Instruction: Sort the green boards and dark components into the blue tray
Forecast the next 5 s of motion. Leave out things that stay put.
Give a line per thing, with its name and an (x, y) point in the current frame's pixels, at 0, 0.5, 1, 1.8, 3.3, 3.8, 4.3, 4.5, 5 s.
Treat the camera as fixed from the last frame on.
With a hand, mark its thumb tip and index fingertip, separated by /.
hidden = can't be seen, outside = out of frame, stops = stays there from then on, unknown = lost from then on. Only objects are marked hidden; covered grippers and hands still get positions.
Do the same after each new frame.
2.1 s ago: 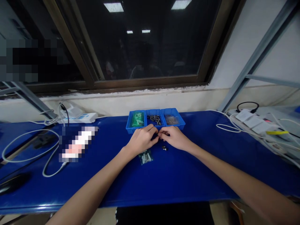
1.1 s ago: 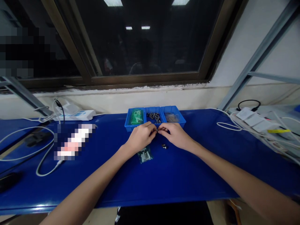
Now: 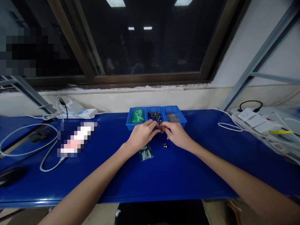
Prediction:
left hand: (159, 130)/(157, 129) (156, 128)/(157, 127) (157, 129)/(155, 129) (158, 126)/(157, 127) (154, 128)/(156, 128) (157, 132)/(157, 130) (158, 130)/(157, 129) (158, 128)/(157, 127) (156, 125)/(160, 123)
right hand: (164, 128)/(159, 131) (161, 128)/(160, 132) (161, 128)/(158, 128) (159, 128)/(160, 132) (164, 146)/(162, 145) (167, 138)/(165, 140) (160, 127)/(159, 130) (161, 127)/(158, 130) (159, 127)/(161, 133)

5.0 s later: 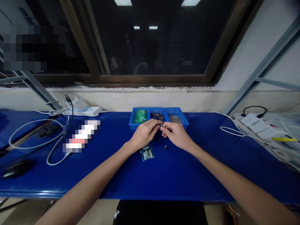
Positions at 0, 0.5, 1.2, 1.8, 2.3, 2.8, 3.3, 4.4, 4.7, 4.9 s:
left hand: (159, 126)/(162, 124) (159, 127)/(160, 127) (157, 127)/(160, 125) (159, 127)/(157, 128) (158, 128)/(162, 125) (158, 125)/(158, 129) (158, 124)/(159, 128) (158, 134)/(158, 135) (159, 132)/(157, 132) (158, 129)/(157, 131)
right hand: (161, 128)/(162, 134) (161, 126)/(160, 124) (159, 127)/(160, 130) (161, 128)/(158, 128) (158, 127)/(161, 131) (161, 127)/(161, 132) (162, 122)/(162, 121) (168, 138)/(165, 140) (165, 130)/(162, 132) (163, 131)/(162, 131)

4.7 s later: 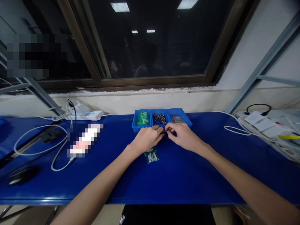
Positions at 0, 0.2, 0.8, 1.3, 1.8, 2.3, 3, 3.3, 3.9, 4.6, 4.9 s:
small clear bag with green board: (151, 156) (151, 156) (151, 156) (151, 156) (151, 156) (151, 156) (151, 156) (151, 156) (151, 156) (152, 154) (158, 151)
left hand: (163, 134)/(161, 134) (162, 131)/(161, 133) (163, 129)/(162, 130) (161, 127)/(163, 128) (163, 129)/(163, 128) (163, 126)/(163, 127) (162, 131)/(162, 130) (164, 131)/(160, 131) (163, 127)/(160, 134) (154, 158)/(151, 146) (159, 153)/(158, 145)
right hand: (169, 132)/(166, 133) (167, 132)/(165, 132) (166, 128)/(162, 127) (166, 128)/(163, 126) (165, 128)/(163, 133) (166, 128)/(165, 131) (164, 132)/(169, 139) (167, 128)/(163, 128) (166, 128)/(164, 129) (160, 143)/(159, 145) (160, 148)/(162, 146)

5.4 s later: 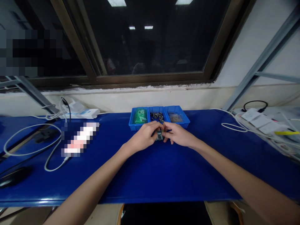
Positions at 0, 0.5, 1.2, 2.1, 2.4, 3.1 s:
small clear bag with green board: (159, 134) (160, 128) (159, 123) (159, 120) (157, 120) (135, 116)
left hand: (156, 133)/(165, 131) (155, 126)/(161, 126) (153, 124)/(156, 123) (154, 124)/(157, 119) (150, 121)/(158, 114) (136, 116)/(137, 114)
right hand: (162, 134)/(162, 133) (163, 126)/(163, 125) (164, 124)/(161, 122) (161, 126)/(158, 126) (160, 128)/(158, 118) (161, 129)/(156, 121)

